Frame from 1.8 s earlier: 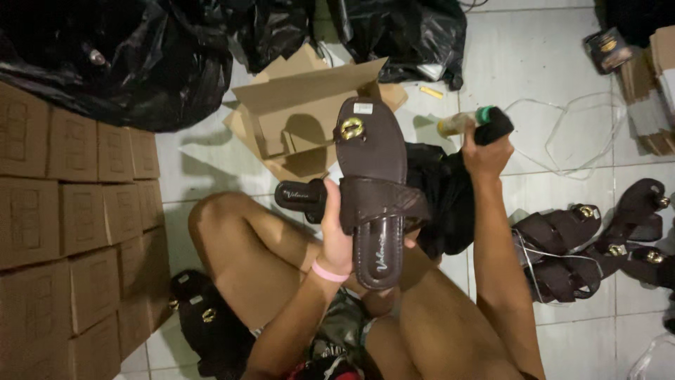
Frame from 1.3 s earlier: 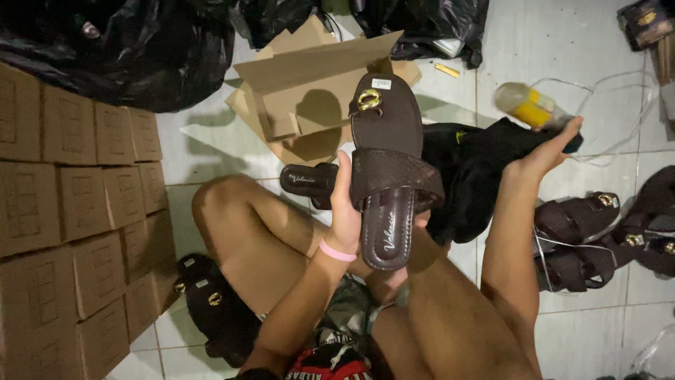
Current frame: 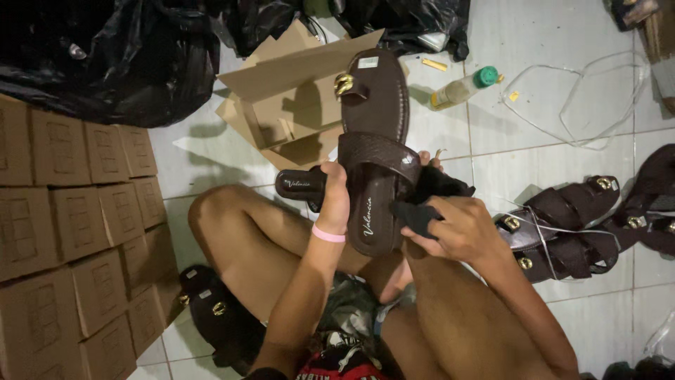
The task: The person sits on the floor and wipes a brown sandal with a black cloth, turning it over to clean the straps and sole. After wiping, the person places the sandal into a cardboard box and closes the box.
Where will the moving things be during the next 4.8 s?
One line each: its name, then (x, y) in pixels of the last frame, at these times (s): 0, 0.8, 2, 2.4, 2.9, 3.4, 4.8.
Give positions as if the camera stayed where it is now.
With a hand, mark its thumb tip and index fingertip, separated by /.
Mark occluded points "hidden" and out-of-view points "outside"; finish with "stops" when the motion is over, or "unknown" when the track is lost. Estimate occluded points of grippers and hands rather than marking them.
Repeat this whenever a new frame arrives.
brown sandal with gold ring: (374, 153) (358, 145) (357, 147) (365, 148) (352, 139) (365, 149) (335, 143)
black cloth: (432, 198) (426, 205) (427, 212) (427, 208) (429, 205) (425, 195) (429, 202)
left hand: (324, 157)/(369, 142) (343, 178)/(344, 136) (299, 156)/(354, 137) (309, 153)/(361, 144) (290, 153)/(354, 128) (329, 161)/(386, 141) (286, 159)/(355, 142)
right hand: (406, 235)/(436, 229) (406, 245)/(430, 240) (409, 259)/(426, 251) (414, 261)/(438, 249) (414, 254)/(424, 243) (389, 229)/(415, 226) (424, 256)/(435, 247)

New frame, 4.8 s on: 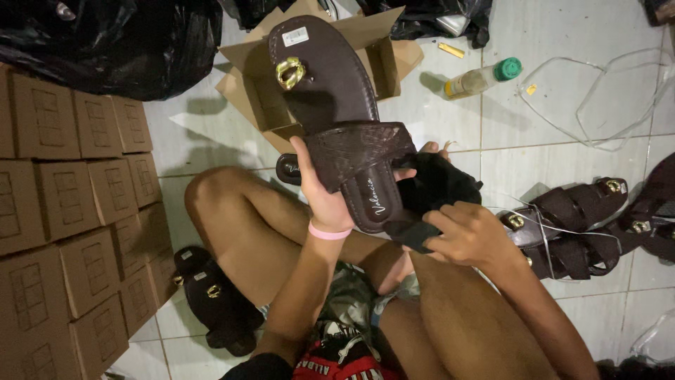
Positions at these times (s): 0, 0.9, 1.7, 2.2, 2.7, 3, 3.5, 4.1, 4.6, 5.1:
brown sandal with gold ring: (343, 129) (390, 169) (409, 189) (386, 189) (401, 199) (415, 211) (409, 196) (401, 210) (391, 206) (377, 190)
black cloth: (435, 195) (461, 196) (465, 176) (451, 179) (455, 176) (449, 182) (446, 174) (457, 180) (456, 177) (441, 184)
left hand: (290, 143)/(364, 129) (353, 180)/(383, 172) (369, 209)/(404, 197) (330, 216)/(371, 191) (340, 227)/(384, 207) (368, 253)/(389, 213) (394, 254)/(390, 169) (356, 260)/(382, 215) (330, 231)/(375, 215) (324, 199)/(363, 195)
right hand: (425, 250)/(438, 242) (450, 223)/(477, 211) (411, 231)/(447, 207) (426, 225)/(462, 208) (427, 219)/(462, 200) (435, 235)/(469, 209) (429, 221)/(465, 194) (439, 193)/(459, 173) (417, 223)/(463, 215) (410, 251)/(429, 225)

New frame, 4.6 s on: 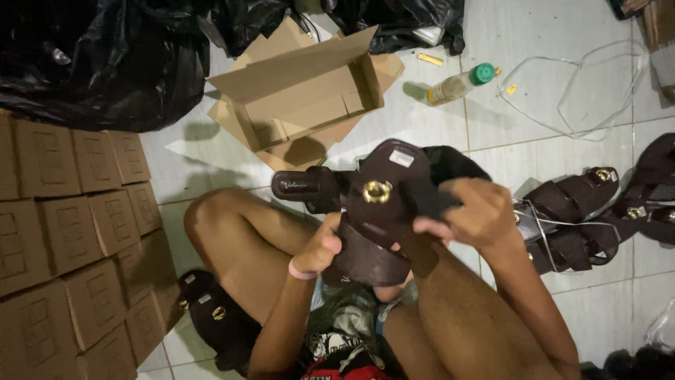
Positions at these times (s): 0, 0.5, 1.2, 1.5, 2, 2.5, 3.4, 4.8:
brown sandal with gold ring: (377, 213) (363, 199) (245, 323) (233, 329) stops
brown sandal with gold ring: (314, 188) (314, 188) (314, 188) (330, 195) (359, 202) (345, 151) (373, 129) (365, 117)
black cloth: (445, 179) (433, 188) (435, 181) (441, 174) (441, 166) (455, 159) (461, 174) (429, 195)
plastic bottle with green cap: (460, 84) (460, 84) (460, 84) (460, 84) (466, 86) (540, 101) (462, 83) (462, 83)
left hand: (327, 243)/(372, 223) (320, 212)/(359, 205) (237, 294)/(244, 260) (291, 198)/(298, 161) (317, 222)/(315, 188) (345, 187)/(348, 168) (311, 165)/(393, 159) (314, 184)/(376, 147)
right hand: (412, 228)/(456, 217) (409, 256)/(426, 229) (467, 151)/(482, 149) (463, 106)/(499, 90) (480, 81)/(509, 78) (581, 112)/(562, 104) (470, 156)/(480, 160) (413, 243)/(422, 232)

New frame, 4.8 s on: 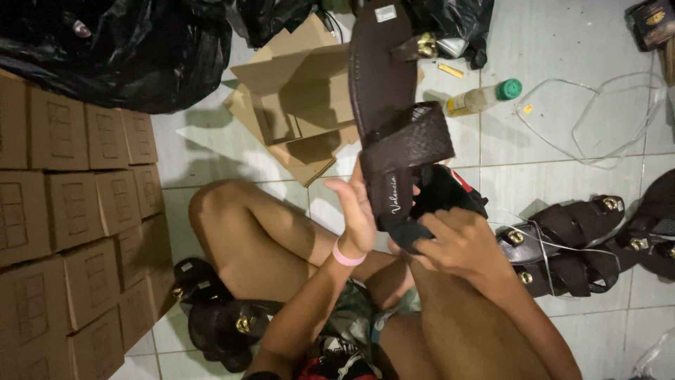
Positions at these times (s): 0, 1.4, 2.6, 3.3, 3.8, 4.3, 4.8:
brown sandal with gold ring: (395, 121) (409, 146) (365, 146) (374, 149) (383, 148) (387, 143) (404, 169)
black cloth: (438, 206) (454, 199) (439, 200) (440, 204) (442, 204) (440, 210) (446, 195)
left hand: (326, 184)/(391, 153) (355, 229)/(394, 173) (332, 157)/(362, 151) (340, 163)/(378, 157) (359, 162)/(386, 150) (377, 169)/(370, 133) (396, 226)/(390, 156)
right hand: (417, 253)/(427, 243) (420, 220)/(426, 211) (403, 238)/(424, 238) (410, 245)/(427, 246) (407, 241)/(421, 235) (415, 256)/(409, 243) (446, 220)/(467, 210)

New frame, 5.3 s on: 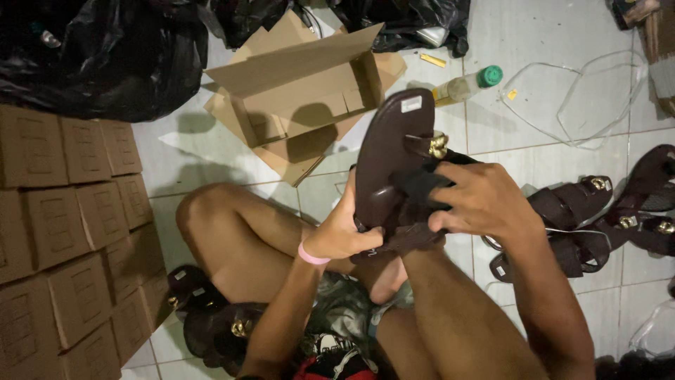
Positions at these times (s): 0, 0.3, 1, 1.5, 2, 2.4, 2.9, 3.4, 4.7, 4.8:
brown sandal with gold ring: (392, 171) (394, 176) (375, 193) (373, 197) (372, 201) (347, 231) (202, 300) hidden hidden hidden
brown sandal with gold ring: (570, 201) (570, 201) (570, 201) (570, 201) (570, 201) (570, 201) (570, 201) (557, 201) (464, 133) (381, 114)
brown sandal with gold ring: hidden hidden hidden hidden hidden hidden hidden hidden (463, 163) (424, 152)
black cloth: (432, 185) (432, 177) (420, 192) (421, 185) (428, 186) (425, 192) (437, 183) (467, 198) (459, 223) (464, 226)
left hand: (381, 232)/(372, 162) (381, 235)/(372, 165) (362, 198)/(347, 163) (352, 193)/(343, 166) (357, 195)/(342, 168) (315, 205)/(311, 176) (194, 303)/(214, 266) (277, 239)/(290, 212) (465, 176)/(463, 161) (426, 160)/(405, 165)
right hand: (425, 221)/(440, 199) (414, 214)/(438, 188) (382, 242)/(395, 219) (380, 230)/(400, 210) (389, 227)/(410, 215) (399, 252)/(428, 245) (492, 135)/(491, 135) (505, 216)/(556, 205) (467, 258)/(489, 254) (489, 278)/(515, 272)

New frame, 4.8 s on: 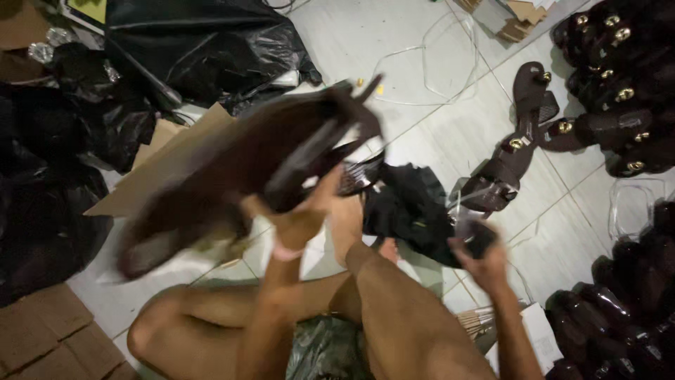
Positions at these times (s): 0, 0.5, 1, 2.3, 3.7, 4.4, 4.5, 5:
brown sandal with gold ring: (243, 174) (290, 246) (318, 227) (246, 205) (251, 196) (253, 189) (256, 190) (233, 199)
brown sandal with gold ring: (311, 179) (295, 310) (307, 292) (221, 233) (221, 233) (221, 233) (221, 233) hidden
black cloth: (417, 211) (429, 205) (401, 184) (399, 179) (386, 205) (374, 200) (375, 200) (374, 208)
plastic bottle with green cap: (325, 108) (325, 108) (323, 116) (356, 119) (338, 123) stops
left hand: (331, 180)/(298, 199) (289, 253)/(279, 219) (309, 213)/(322, 209) (212, 202)/(274, 162) (236, 199)/(287, 161) (261, 191)/(268, 164) (262, 191)/(267, 165) (220, 206)/(268, 159)
right hand: (460, 245)/(477, 228) (409, 151)/(418, 146) (329, 117)/(336, 99) (365, 113)/(376, 104) (356, 237)/(359, 227) (332, 246)/(358, 233) (336, 250)/(357, 238) (355, 279)/(364, 257)

